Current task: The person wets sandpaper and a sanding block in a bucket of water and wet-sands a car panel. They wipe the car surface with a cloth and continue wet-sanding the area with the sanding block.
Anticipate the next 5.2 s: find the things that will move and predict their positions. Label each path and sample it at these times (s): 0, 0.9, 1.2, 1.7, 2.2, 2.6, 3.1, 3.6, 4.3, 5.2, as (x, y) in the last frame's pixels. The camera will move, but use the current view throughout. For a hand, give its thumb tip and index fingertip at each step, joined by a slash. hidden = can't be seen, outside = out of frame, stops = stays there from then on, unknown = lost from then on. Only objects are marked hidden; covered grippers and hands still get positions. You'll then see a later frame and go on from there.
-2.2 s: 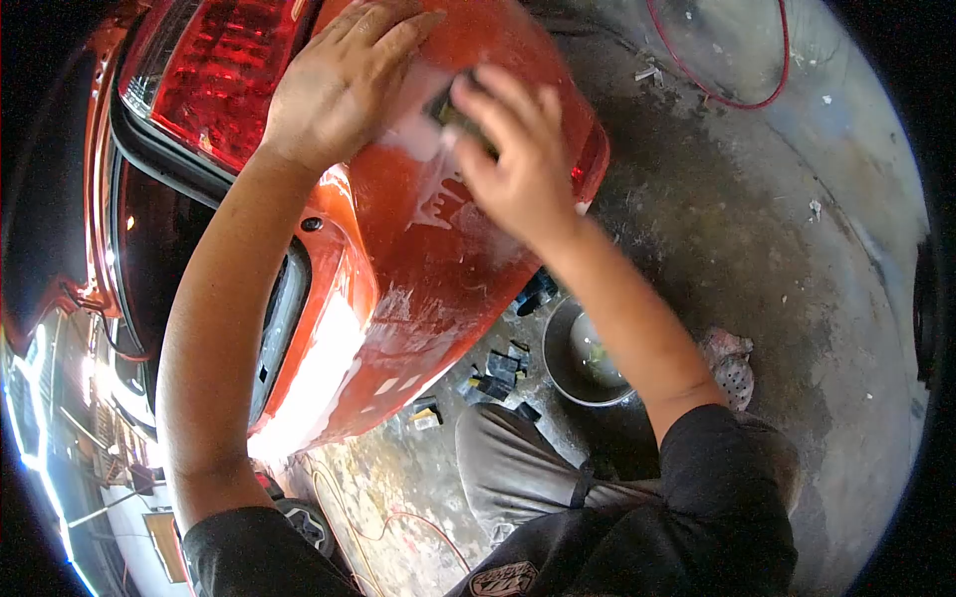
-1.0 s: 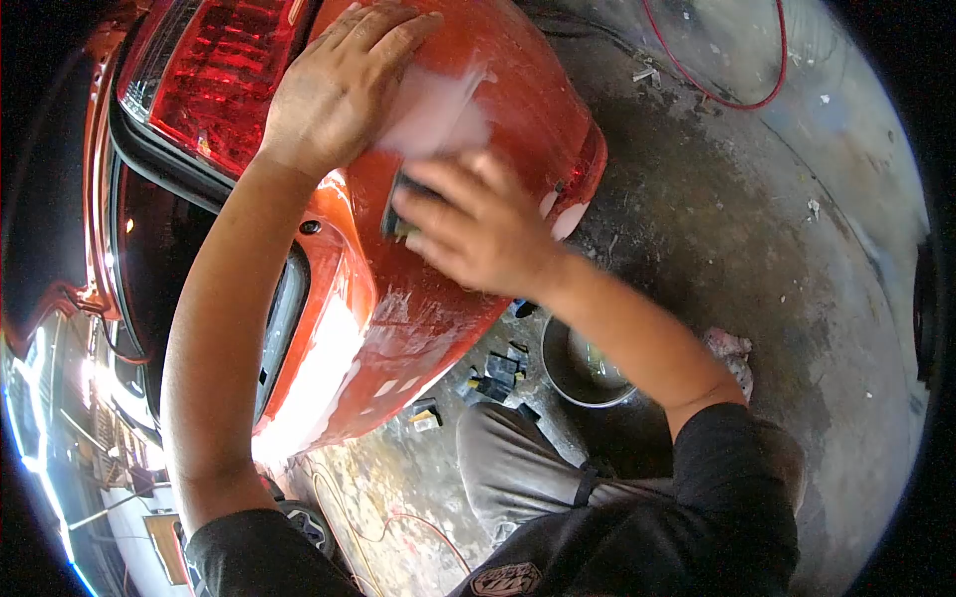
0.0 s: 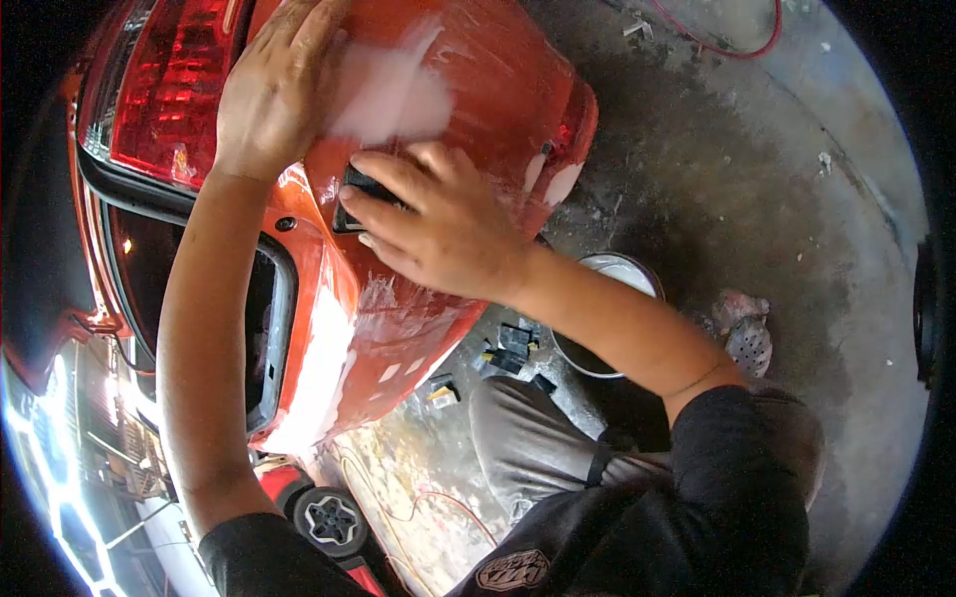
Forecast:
black sanding block with sandpaper: (367, 199) (578, 156) (586, 155) (629, 220) (630, 222) (628, 220) (631, 222) (629, 221) hidden (254, 105)
left hand: (331, 32)/outside (424, 46)/outside (465, 132)/(420, 42) (574, 329)/(566, 315) (719, 578)/(724, 539) (635, 343)/(631, 347) (618, 339)/(623, 327) (421, 172)/(400, 106) (371, 190)/(287, 137) (319, 215)/(290, 203)
right hand: (365, 209)/(358, 163) (585, 114)/(606, 108) (595, 121)/(613, 115) (638, 189)/(652, 187) (634, 190)/(652, 190) (633, 191)/(649, 192) (634, 190)/(651, 195) (633, 188)/(656, 195) (599, 318)/(606, 310) (291, 131)/(256, 114)

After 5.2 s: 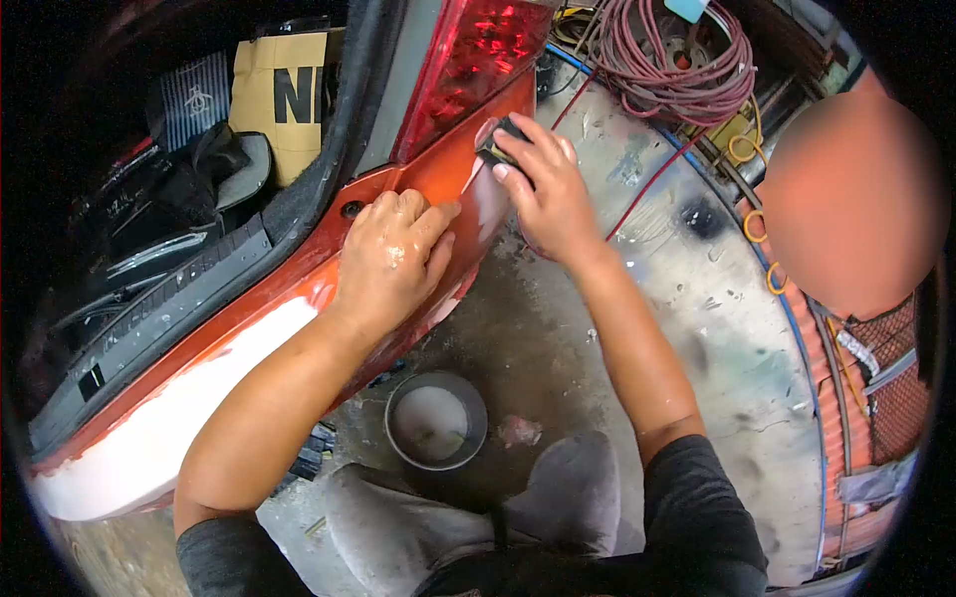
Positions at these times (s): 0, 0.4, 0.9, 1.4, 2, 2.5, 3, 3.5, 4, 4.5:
black sanding block with sandpaper: (503, 143) (476, 190) (494, 155) (513, 143) (501, 148) (552, 117) (534, 187) (514, 259) (504, 153) (498, 151)
right hand: (498, 181)/(495, 147) (488, 196)/(479, 164) (498, 184)/(490, 152) (504, 174)/(497, 143) (498, 183)/(494, 149) (539, 140)/(543, 110) (433, 439)/(434, 434) (499, 287)/(497, 252) (493, 180)/(494, 144) (494, 178)/(493, 148)

